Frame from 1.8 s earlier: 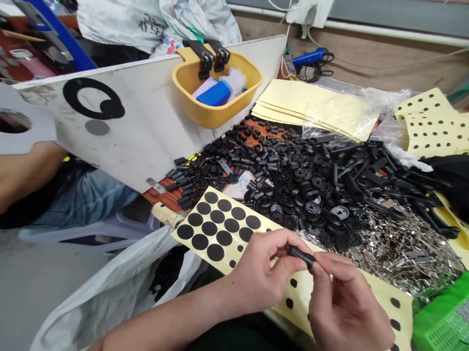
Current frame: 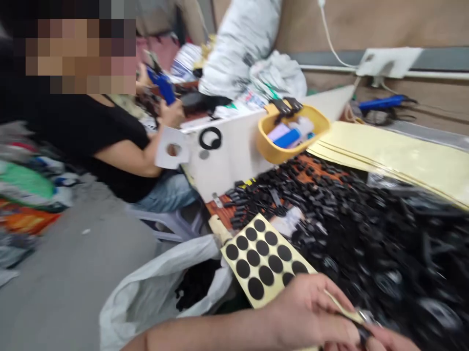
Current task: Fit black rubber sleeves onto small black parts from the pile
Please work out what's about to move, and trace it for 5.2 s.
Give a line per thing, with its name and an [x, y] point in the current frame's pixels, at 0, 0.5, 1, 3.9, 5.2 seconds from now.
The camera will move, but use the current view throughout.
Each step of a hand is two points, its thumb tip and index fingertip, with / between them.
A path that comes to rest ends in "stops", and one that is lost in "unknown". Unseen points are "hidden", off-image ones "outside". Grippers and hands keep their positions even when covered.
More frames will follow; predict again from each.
black rubber sleeve: hidden hidden hidden [345, 249] [362, 334]
small black part: hidden hidden hidden [392, 324] [381, 349]
left hand: [368, 347]/[348, 315] [239, 182]/[240, 182] [241, 183]/[241, 183] [343, 252]/[345, 246] [365, 337]/[386, 349]

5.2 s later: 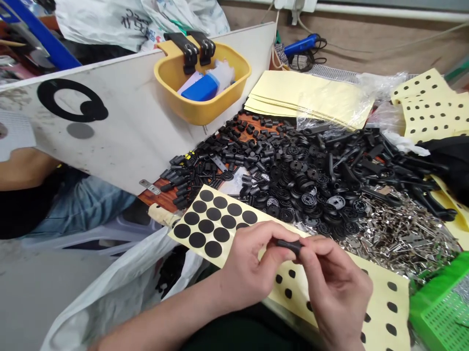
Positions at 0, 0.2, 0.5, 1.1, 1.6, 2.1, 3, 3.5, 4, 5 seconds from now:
black rubber sleeve: [287, 245] [294, 251] [287, 247] [277, 245] [273, 241] [275, 242] [258, 245] [163, 163] [170, 163] hidden
small black part: [298, 249] [304, 254] [295, 251] [284, 246] [281, 244] [283, 243] [266, 243] hidden hidden hidden
left hand: [288, 246]/[299, 247] [296, 252]/[310, 255] [292, 256]/[299, 251] [283, 249]/[283, 244] [280, 248]/[282, 243] [276, 245]/[285, 246] [278, 268]/[265, 243] [170, 165]/[173, 164] [175, 161]/[178, 160] [215, 207]/[227, 214]
right hand: [302, 248]/[298, 252] [306, 248]/[303, 262] [301, 258]/[299, 255] [292, 248]/[286, 253] [292, 246]/[283, 251] [285, 243]/[282, 251] unknown

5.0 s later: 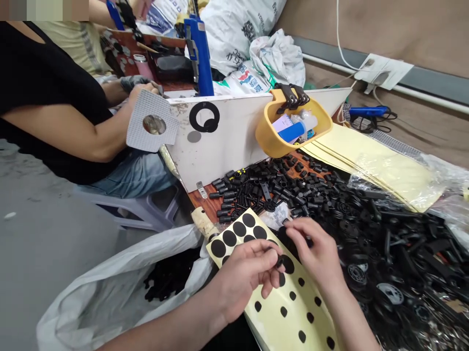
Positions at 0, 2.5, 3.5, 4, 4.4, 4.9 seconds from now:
black rubber sleeve: [278, 260] [320, 309] [227, 211] [222, 200] hidden hidden
left hand: [287, 253]/[282, 258] [339, 328]/[332, 316] [234, 216]/[235, 212] [229, 202]/[229, 199] [235, 221]/[239, 222] [285, 221]/[286, 222]
right hand: [288, 228]/[281, 230] [338, 326]/[333, 323] unknown

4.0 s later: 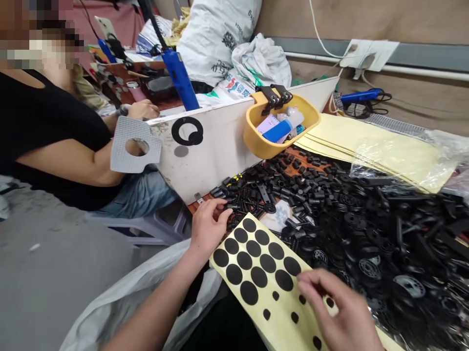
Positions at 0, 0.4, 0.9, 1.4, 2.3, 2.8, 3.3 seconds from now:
black rubber sleeve: hidden hidden hidden [320, 225] [355, 327] outside outside
small black part: hidden hidden [375, 249] [402, 316] [371, 340] outside outside
left hand: [227, 210]/[227, 206] [233, 229]/[238, 229] [285, 221]/[287, 223] [314, 230]/[324, 228] [358, 332]/[375, 340] outside outside

